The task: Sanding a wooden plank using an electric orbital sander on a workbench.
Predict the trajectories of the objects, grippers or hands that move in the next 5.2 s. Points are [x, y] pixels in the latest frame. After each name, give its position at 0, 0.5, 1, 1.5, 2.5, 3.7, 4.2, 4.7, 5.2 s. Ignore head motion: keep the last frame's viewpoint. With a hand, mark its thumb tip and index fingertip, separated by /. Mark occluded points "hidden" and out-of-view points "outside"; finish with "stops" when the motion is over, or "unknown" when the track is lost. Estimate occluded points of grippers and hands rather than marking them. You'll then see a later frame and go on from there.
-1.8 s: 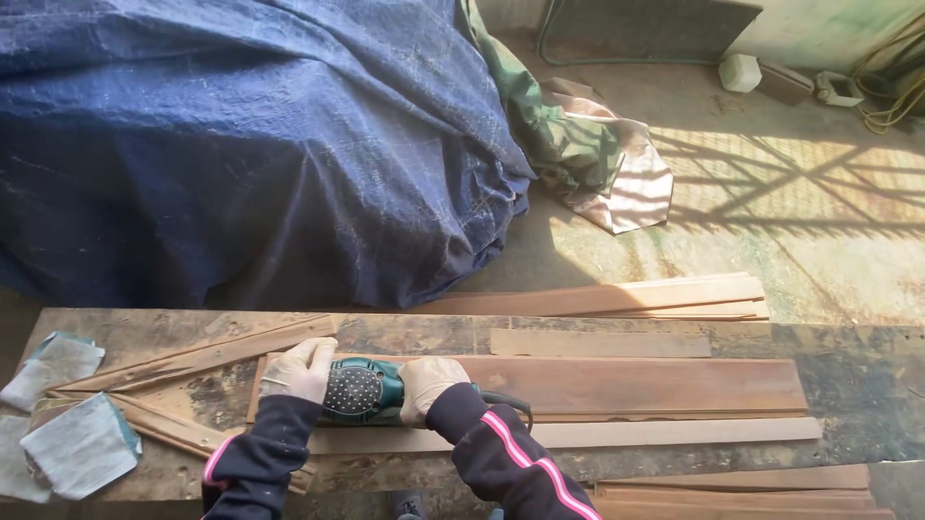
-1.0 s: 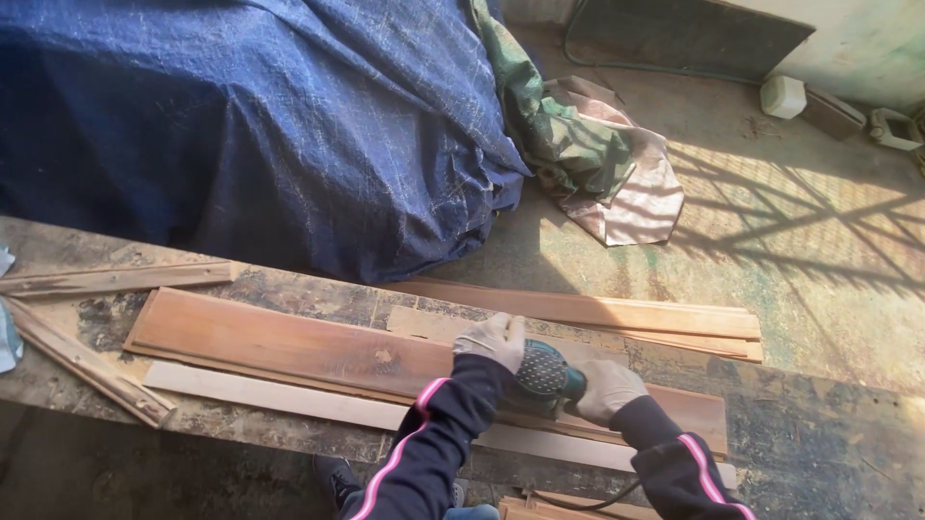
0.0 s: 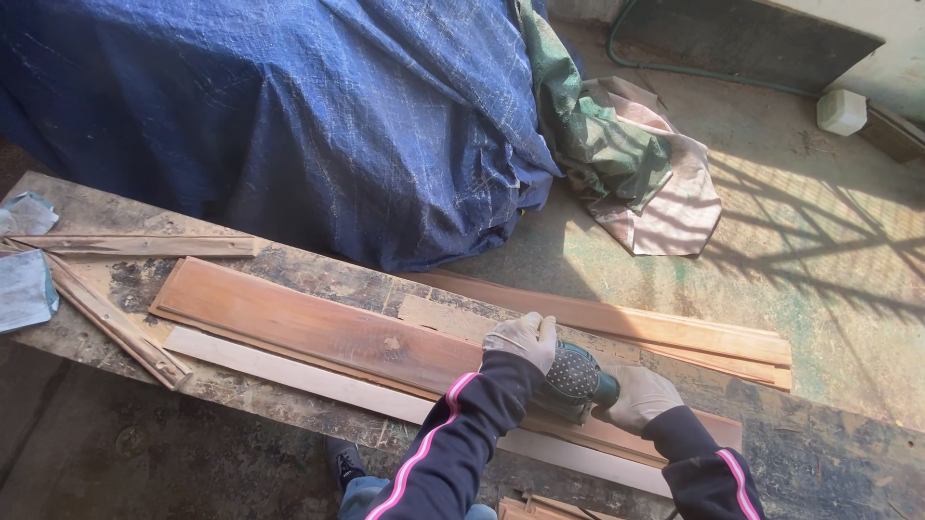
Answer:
teal electric orbital sander: [571, 377] [544, 367] [517, 359] [481, 350] [416, 333] [327, 302] [293, 290] [254, 278] [221, 273]
left hand: [550, 317]/[542, 332] [523, 307]/[516, 323] [494, 302]/[489, 316] [460, 295]/[457, 309] [395, 276]/[396, 292] [310, 247]/[309, 270] [275, 235]/[278, 259] [236, 226]/[243, 245] [204, 221]/[216, 235]
right hand: [596, 414]/[599, 391] [568, 406]/[574, 380] [541, 397]/[544, 368] [500, 383]/[509, 361] [433, 366]/[445, 340] [353, 335]/[364, 316] [315, 320]/[330, 305] [277, 307]/[287, 288] [233, 297]/[249, 282]

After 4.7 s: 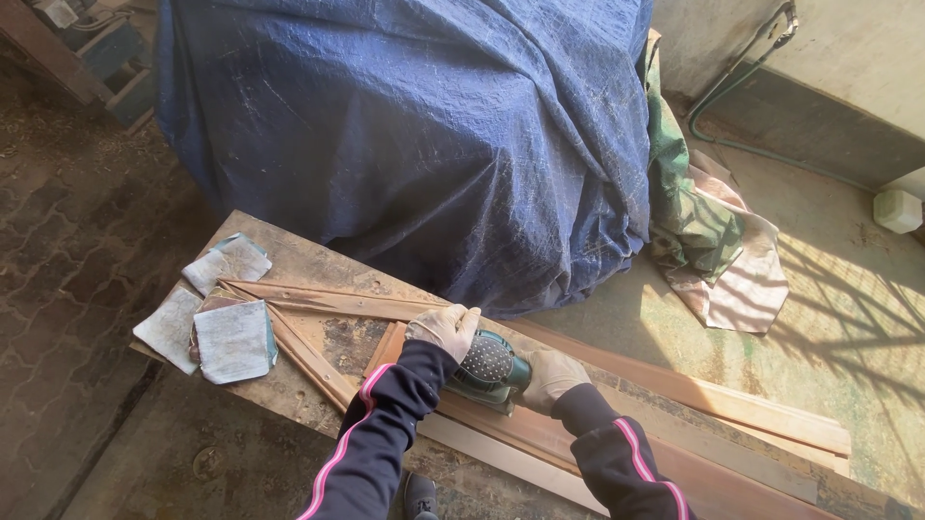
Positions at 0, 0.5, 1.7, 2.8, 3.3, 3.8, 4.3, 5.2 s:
teal electric orbital sander: [484, 363] [453, 353] [476, 370] [683, 446] [779, 482] [808, 509] [797, 516] [764, 515]
left hand: [476, 308]/[466, 323] [441, 297]/[435, 307] [465, 315]/[459, 322] [674, 389]/[656, 393] [772, 426]/[747, 433] [813, 454]/[784, 457] [792, 462]/[771, 471] [755, 458]/[733, 466]
right hand: [512, 399]/[511, 374] [476, 386]/[479, 366] [521, 405]/[514, 390] [727, 483]/[710, 458] outside/[794, 493] outside outside outside

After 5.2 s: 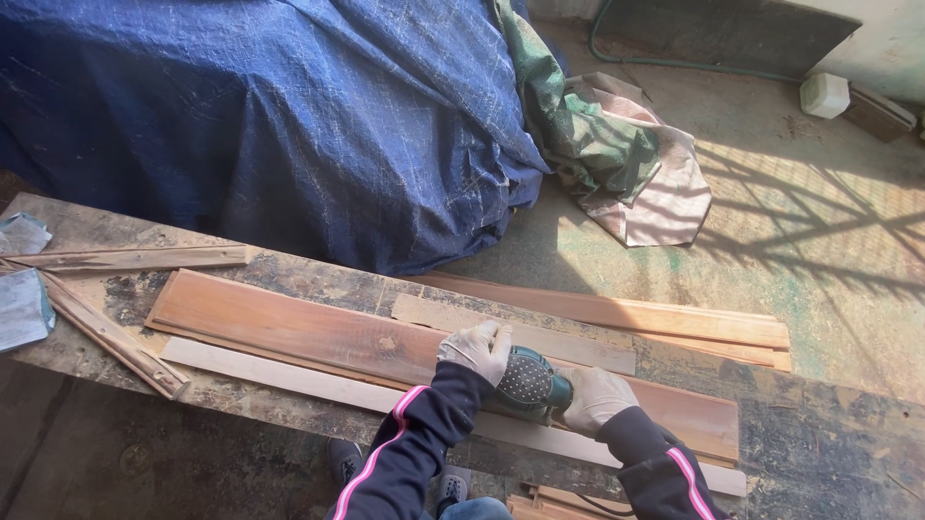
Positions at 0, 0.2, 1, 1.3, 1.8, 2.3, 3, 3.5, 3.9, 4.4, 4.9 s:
teal electric orbital sander: [526, 380] [511, 377] [456, 364] [442, 361] [421, 353] [403, 349] [368, 334] [296, 325] [249, 310] [206, 302] [188, 294]
left hand: [507, 327]/[499, 340] [492, 326]/[486, 336] [434, 312]/[431, 322] [418, 309]/[416, 319] [397, 302]/[397, 313] [378, 296]/[377, 311] [334, 281]/[337, 293] [262, 268]/[271, 285] [219, 257]/[233, 272] [180, 250]/[194, 257] [164, 245]/[178, 254]
right hand: [555, 412]/[557, 395] [546, 410]/[541, 388] [492, 390]/[489, 375] [483, 386]/[480, 372] [462, 377]/[456, 358] [436, 374]/[443, 357] [395, 360]/[408, 339] [324, 353]/[331, 331] [279, 337]/[292, 325] [236, 322]/[255, 311] [219, 314]/[238, 304]

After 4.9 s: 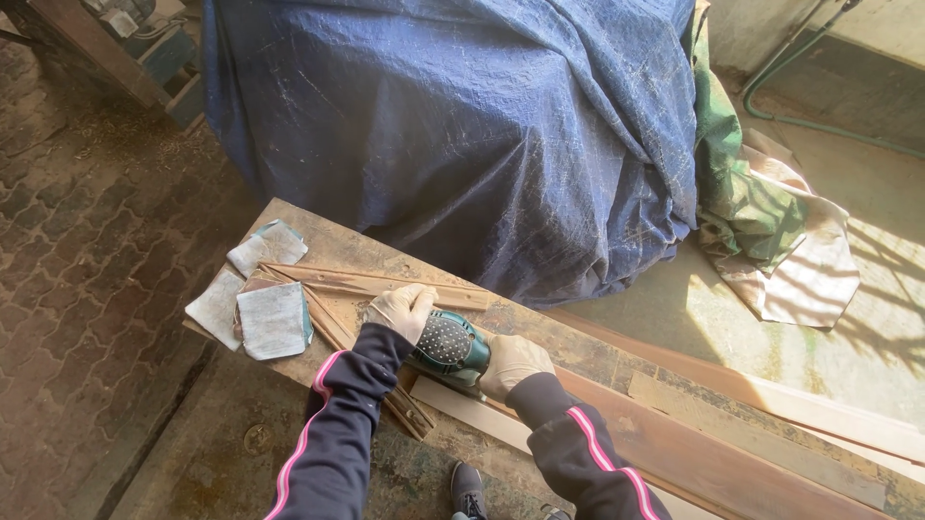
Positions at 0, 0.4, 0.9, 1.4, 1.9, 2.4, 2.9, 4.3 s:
teal electric orbital sander: [447, 345] [421, 332] [400, 340] [733, 499] outside outside outside [766, 494]
left hand: [431, 290]/[430, 297] [402, 280]/[405, 284] [375, 280]/[382, 279] [713, 431]/[699, 432] [919, 492]/[884, 504] [899, 488]/[871, 502] [865, 472]/[840, 485] [736, 422]/[721, 435]
right hand: [483, 375]/[492, 363] [451, 365]/[467, 353] [445, 379]/[447, 368] outside outside outside outside outside/[774, 481]

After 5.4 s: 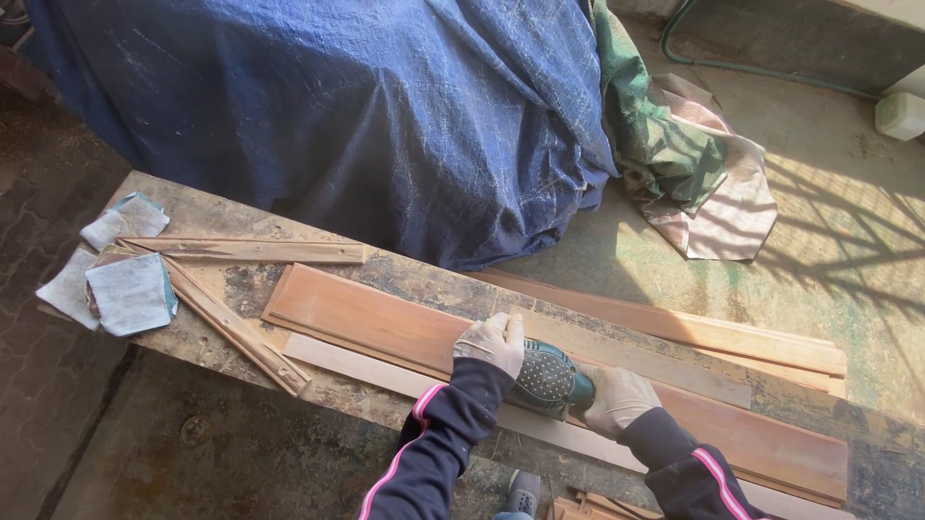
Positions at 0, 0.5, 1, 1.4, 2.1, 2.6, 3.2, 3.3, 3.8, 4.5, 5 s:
teal electric orbital sander: [546, 377] [522, 363] [497, 358] [453, 346] [396, 326] [354, 307] [315, 292] [310, 293] [319, 273] [687, 413] [750, 413]
left hand: [517, 316]/[511, 331] [493, 301]/[489, 319] [469, 297]/[465, 313] [429, 284]/[430, 298] [381, 269]/[386, 275] [337, 252]/[347, 258] [296, 237]/[311, 246] [290, 238]/[307, 245] [323, 227]/[334, 235] [676, 346]/[659, 352] [734, 345]/[717, 359]
right hand: [567, 408]/[569, 387] [549, 396]/[546, 363] [526, 389]/[524, 367] [481, 377]/[483, 357] [425, 356]/[428, 340] [384, 339]/[390, 320] [348, 320]/[356, 307] [347, 320]/[352, 308] [327, 331]/[337, 327] [710, 449]/[716, 435] [768, 456]/[768, 430]

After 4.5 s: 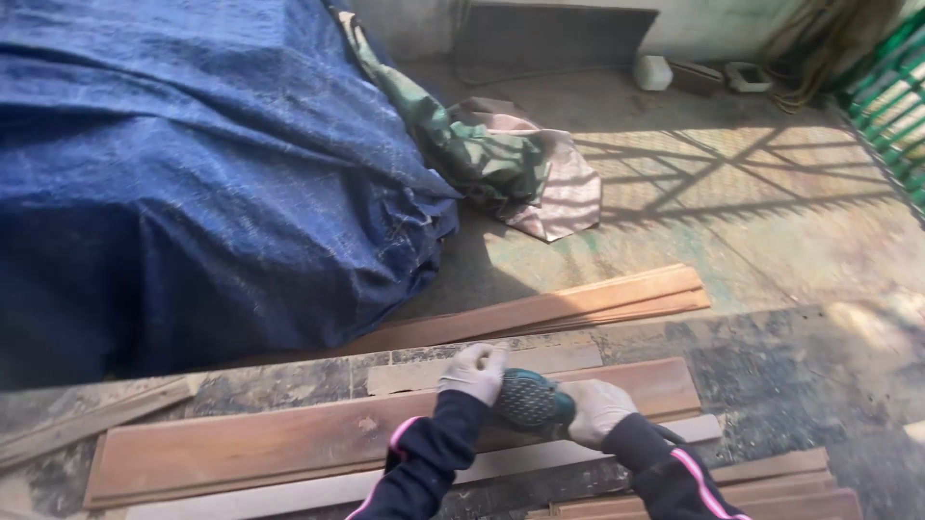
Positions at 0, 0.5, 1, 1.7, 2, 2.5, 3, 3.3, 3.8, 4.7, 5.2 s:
teal electric orbital sander: [529, 402] [580, 376] [553, 377] [492, 386] [462, 394] [409, 401] [353, 423] [316, 427] [291, 429] [171, 439] [117, 446]
left hand: [499, 348]/[494, 356] [540, 327]/[538, 341] [509, 329]/[510, 343] [443, 339]/[449, 353] [413, 347]/[419, 360] [360, 353]/[369, 369] [309, 373]/[319, 376] [278, 376]/[293, 382] [247, 376]/[263, 383] [123, 387]/[147, 395] [68, 395]/[96, 391]
right hand: [554, 426]/[559, 409] [609, 405]/[605, 381] [587, 402]/[580, 379] [527, 405]/[523, 386] [499, 414]/[498, 391] [443, 423]/[448, 401] [386, 444]/[397, 427] [371, 445]/[375, 432] [323, 452]/[330, 433] [206, 457]/[220, 436] [154, 465]/[178, 439]

